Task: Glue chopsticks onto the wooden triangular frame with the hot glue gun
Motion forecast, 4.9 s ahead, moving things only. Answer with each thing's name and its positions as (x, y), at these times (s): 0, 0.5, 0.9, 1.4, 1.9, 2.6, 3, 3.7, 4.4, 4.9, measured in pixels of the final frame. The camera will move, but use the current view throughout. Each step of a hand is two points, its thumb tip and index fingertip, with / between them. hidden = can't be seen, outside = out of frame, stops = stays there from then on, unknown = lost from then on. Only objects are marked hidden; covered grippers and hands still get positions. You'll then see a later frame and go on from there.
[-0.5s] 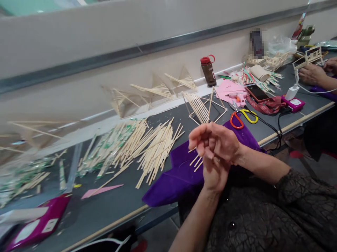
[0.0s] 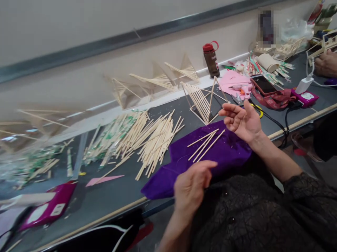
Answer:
wooden chopstick: (202, 139) (202, 139) (202, 139) (202, 139) (202, 139) (202, 139) (202, 139) (197, 141) (192, 118) (182, 120)
left hand: (202, 164)/(212, 165) (172, 169)/(178, 155) (181, 166)/(188, 181) (178, 212)/(184, 221) unknown
right hand: (244, 95)/(223, 107) (250, 92)/(227, 104) (276, 69)/(253, 90) (263, 94)/(258, 93) (216, 108)/(218, 113) (223, 93)/(220, 92) (223, 94)/(220, 93) (205, 136)/(207, 138) (206, 124)/(207, 126) (205, 127)/(207, 132)

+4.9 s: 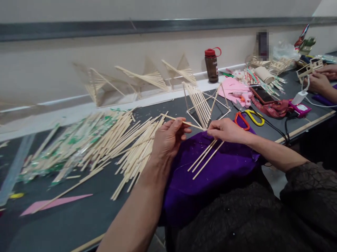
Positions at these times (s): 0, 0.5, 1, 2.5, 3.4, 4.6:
wooden triangular chopstick frame: (204, 106) (204, 106) (204, 106) (201, 100) stops
wooden chopstick: (186, 123) (188, 122) (189, 122) (193, 67) hidden (204, 82)
left hand: (185, 118)/(184, 120) (194, 121)/(193, 123) (204, 127)/(204, 126) (198, 98)/(199, 102) (198, 97)/(200, 101) (201, 98)/(205, 103)
right hand: (210, 132)/(212, 137) (208, 131)/(211, 135) (205, 134)/(212, 139) (197, 75)/(198, 72) (212, 91)/(211, 88) (201, 67)/(203, 67)

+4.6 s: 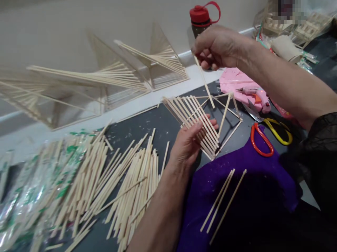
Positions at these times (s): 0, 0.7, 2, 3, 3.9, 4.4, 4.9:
wooden chopstick: (204, 81) (204, 108) (205, 110) (206, 110) (209, 117) (213, 119) (217, 117)
left hand: (205, 120)/(210, 118) (216, 131)/(216, 123) (215, 128)/(215, 123) (217, 129)/(214, 123) (215, 128)/(214, 122) (208, 124)/(216, 123) (205, 121)/(215, 123)
right hand: (195, 54)/(199, 55) (190, 92)/(192, 92) (196, 99)/(198, 100) (204, 101)/(208, 101) (203, 87)/(205, 91) (245, 99)/(250, 109) (227, 131)/(219, 126)

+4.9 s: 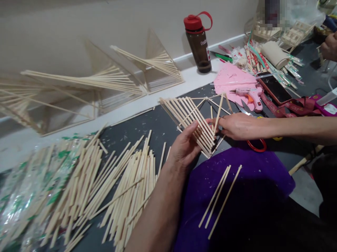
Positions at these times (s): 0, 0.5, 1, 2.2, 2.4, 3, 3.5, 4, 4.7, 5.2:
wooden chopstick: (212, 117) (213, 116) (223, 125) (206, 106) (208, 104) (207, 108) (209, 103) (204, 104) (206, 109) (205, 108)
left hand: (200, 121)/(210, 122) (206, 124)/(213, 123) (205, 123)/(210, 122) (194, 116)/(195, 114) (188, 110)/(188, 105) (189, 106)/(193, 106) (186, 106)/(192, 106) (184, 105)/(192, 107) (181, 105)/(191, 105) (181, 103)/(193, 106)
right hand: (221, 130)/(215, 126) (217, 130)/(211, 127) (230, 137)/(221, 131) (229, 126)/(211, 124) (227, 120)/(211, 120) (223, 118)/(215, 121) (227, 117)/(222, 119) (217, 111)/(216, 116) (212, 117)/(211, 121) (212, 121)/(208, 121)

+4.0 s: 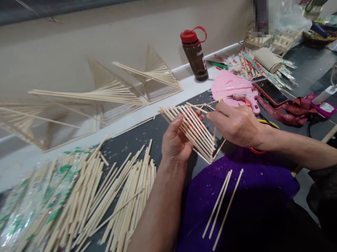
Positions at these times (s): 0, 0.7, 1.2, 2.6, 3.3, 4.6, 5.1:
wooden triangular chopstick frame: (199, 130) (199, 131) (199, 130) (207, 125) stops
wooden chopstick: (203, 111) (204, 115) (204, 114) hidden (208, 200) stops
wooden chopstick: hidden hidden hidden hidden hidden (204, 216) (199, 232)
left hand: (183, 113)/(191, 114) (180, 112)/(190, 112) (180, 111)/(192, 114) (190, 114)/(198, 109) (123, 188)/(134, 178) (181, 244)/(188, 241) outside
right hand: (215, 116)/(214, 121) (211, 122)/(210, 126) (211, 126)/(207, 127) unknown

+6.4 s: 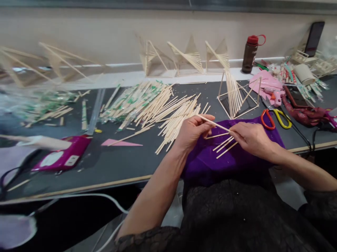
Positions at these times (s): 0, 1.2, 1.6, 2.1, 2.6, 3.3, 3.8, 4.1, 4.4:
wooden chopstick: (214, 124) (214, 127) (210, 133) (206, 148) (205, 146) (205, 144) (206, 143) (207, 142) (210, 139)
left hand: (214, 124)/(213, 120) (184, 129)/(180, 126) (176, 121)/(173, 123) (190, 124)/(185, 123) (181, 116)/(179, 118) (186, 117)/(185, 117) (190, 117)/(186, 117) (190, 116)/(188, 116) (182, 115)/(181, 111)
right hand: (231, 133)/(230, 135) (228, 131)/(231, 135) (226, 135)/(230, 140) (224, 149)/(226, 152) (223, 149)/(227, 152) (222, 148)/(225, 150) (221, 148)/(224, 150) (223, 147)/(225, 149) (224, 145)/(225, 146)

